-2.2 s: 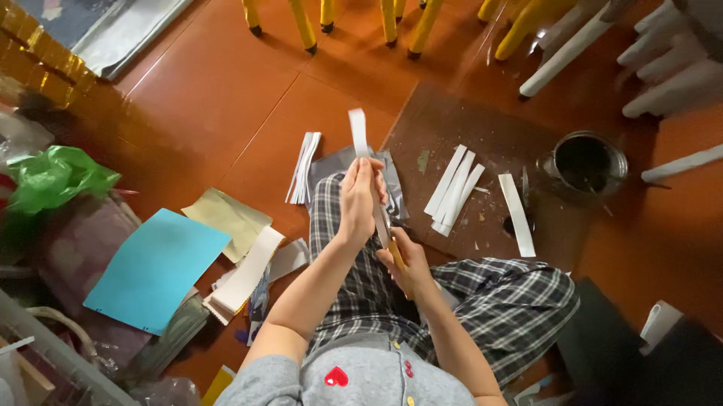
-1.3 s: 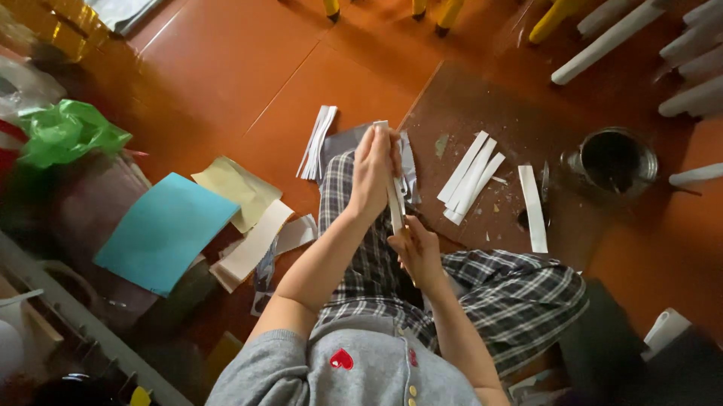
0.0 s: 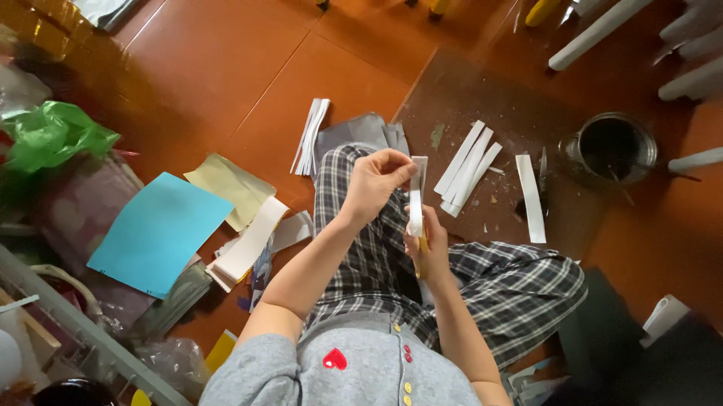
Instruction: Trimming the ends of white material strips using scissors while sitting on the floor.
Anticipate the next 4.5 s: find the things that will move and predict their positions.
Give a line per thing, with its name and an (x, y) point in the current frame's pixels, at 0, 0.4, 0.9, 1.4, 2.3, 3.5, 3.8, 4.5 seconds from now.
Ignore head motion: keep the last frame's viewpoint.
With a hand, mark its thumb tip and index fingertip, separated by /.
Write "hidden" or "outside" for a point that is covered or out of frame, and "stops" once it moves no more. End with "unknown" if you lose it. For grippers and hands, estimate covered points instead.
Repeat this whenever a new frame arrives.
gold-handled scissors: (423, 233) (422, 225) (444, 205) (410, 214) (402, 223) stops
white paper strip: (416, 203) (414, 198) (412, 196) (390, 149) (385, 160) (375, 155) (370, 147) (379, 156)
left hand: (419, 165)/(412, 164) (420, 164)/(415, 166) (427, 189)/(429, 198) (390, 112)/(404, 124) (377, 132)/(393, 144) (361, 119)/(375, 134) (354, 117)/(369, 129) (367, 125)/(383, 138)
right hand: (403, 228)/(407, 212) (404, 225)/(410, 211) (432, 210)/(439, 201) (409, 239)/(396, 209) (387, 234)/(393, 221) (386, 242)/(391, 225) (386, 241)/(387, 220) (390, 235)/(394, 219)

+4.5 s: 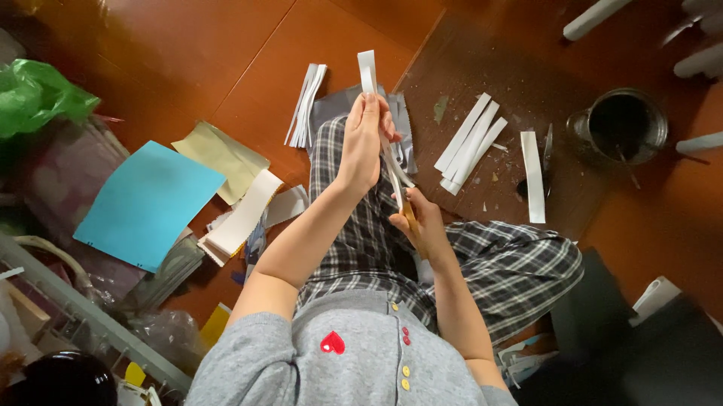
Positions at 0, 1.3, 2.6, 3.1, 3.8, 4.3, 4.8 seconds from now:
gold-handled scissors: (404, 201) (413, 199) (424, 190) (424, 197) (448, 178) (449, 175) (447, 189)
white paper strip: (381, 130) (404, 139) (429, 157) (428, 160) (448, 56) outside (393, 139)
left hand: (369, 94)/(386, 109) (396, 95)/(411, 112) (428, 142)/(432, 133) (429, 130)/(428, 126) (446, 11)/(441, 11) outside (402, 70)/(403, 69)
right hand: (389, 213)/(394, 197) (389, 212)/(398, 195) (409, 198)/(412, 193) (408, 200)/(412, 191) (434, 185)/(438, 174) (438, 182)/(441, 177) (436, 212)/(423, 180)

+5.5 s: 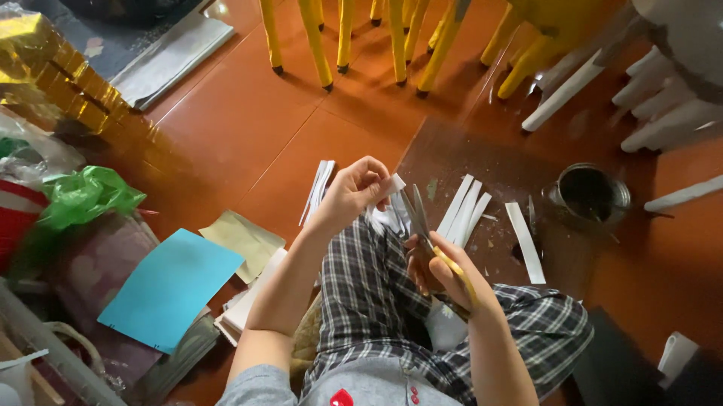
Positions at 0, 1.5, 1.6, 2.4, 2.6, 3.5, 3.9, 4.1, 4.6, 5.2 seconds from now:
gold-handled scissors: (426, 240) (432, 160) (417, 141) (466, 251) (464, 254) (465, 261) (455, 260) (460, 256) (448, 259) (421, 271)
white paper strip: (390, 205) (386, 203) (374, 175) (314, 179) hidden hidden hidden hidden hidden hidden
white paper strip: (455, 205) (455, 205) (455, 205) (455, 205) (455, 205) (455, 205) (449, 212) (449, 210) (429, 199) (371, 258)
bundle of fringed white strips: (317, 192) (317, 192) (317, 192) (313, 183) (310, 185) (302, 189) stops
left hand: (391, 182)/(389, 179) (358, 238)/(367, 234) (345, 211)/(350, 209) (307, 202)/(297, 190) (292, 209)/(286, 190) (449, 211)/(451, 202) (472, 194)/(460, 190) (471, 194)/(462, 194) (430, 198)/(423, 194) (401, 234)/(391, 246)
right hand: (429, 262)/(414, 238) (406, 177)/(418, 162) (394, 154)/(405, 134) (454, 254)/(456, 250) (453, 256)/(455, 254) (447, 253)/(449, 259) (452, 251)/(446, 254) (454, 244)/(463, 253) (453, 275)/(445, 255) (436, 276)/(398, 267)

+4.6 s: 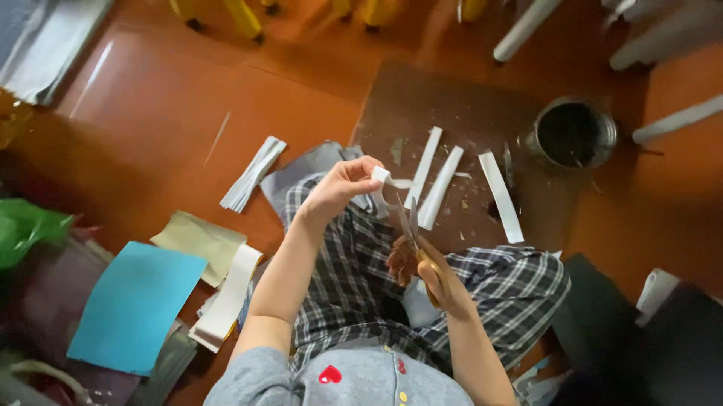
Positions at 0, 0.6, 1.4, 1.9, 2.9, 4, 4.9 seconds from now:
gold-handled scissors: (415, 246) (378, 283) (413, 241) (412, 264) (361, 272) stops
white paper strip: (380, 192) (315, 286) (347, 286) (315, 201) (323, 224) (320, 220) (333, 243)
left hand: (384, 186)/(375, 182) (346, 252)/(340, 262) (379, 277)/(369, 281) (325, 206)/(341, 215) (314, 197)/(332, 196) (319, 197)/(336, 204) (316, 201)/(334, 211)
right hand: (420, 266)/(412, 240) (392, 294)/(356, 274) (388, 252)/(398, 234) (411, 250)/(394, 251) (350, 284)/(351, 272) (354, 278)/(358, 277) (351, 276)/(359, 278)

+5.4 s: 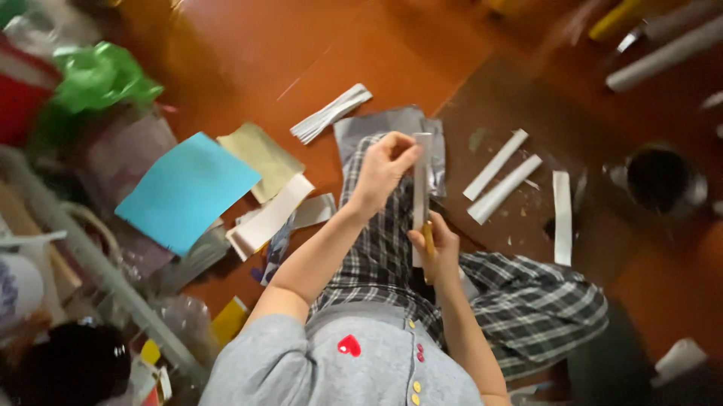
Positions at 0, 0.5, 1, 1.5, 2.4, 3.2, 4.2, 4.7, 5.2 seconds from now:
gold-handled scissors: (427, 227) (428, 227) (446, 221) (448, 221) (416, 227) (419, 228) (424, 217) (428, 224) (431, 224)
white paper strip: (420, 197) (423, 211) (442, 184) (442, 164) (411, 151) (423, 170) (427, 170) (429, 180) (430, 201)
left hand: (419, 151)/(417, 144) (432, 168)/(427, 168) (448, 190)/(446, 193) (439, 149)/(443, 170) (404, 120)/(422, 134) (414, 134)/(428, 150) (427, 134)/(435, 149) (429, 144)/(423, 144) (431, 168)/(430, 163)
right hand: (407, 229)/(417, 212) (411, 225)/(418, 224) (446, 216)/(440, 211) (442, 227)/(433, 205) (402, 243)/(409, 210) (403, 233)/(410, 222) (404, 224)/(414, 211) (408, 229)/(416, 217) (411, 226)/(419, 213)

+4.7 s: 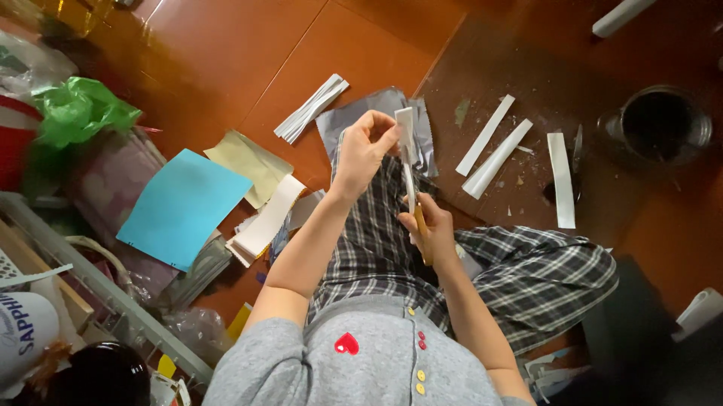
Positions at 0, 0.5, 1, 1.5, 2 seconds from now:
gold-handled scissors: (417, 208) (421, 206) (423, 206) (472, 189) (498, 187)
white paper strip: (408, 164) (417, 183) (415, 186) (386, 188) (431, 174)
left hand: (402, 127)/(397, 128) (412, 149)/(411, 145) (413, 146)/(407, 149) (427, 196)/(430, 199) (390, 175)/(398, 172)
right hand: (397, 215)/(404, 202) (401, 211)/(408, 197) (409, 209)/(408, 192) (459, 200)/(454, 180) (480, 186)/(487, 176)

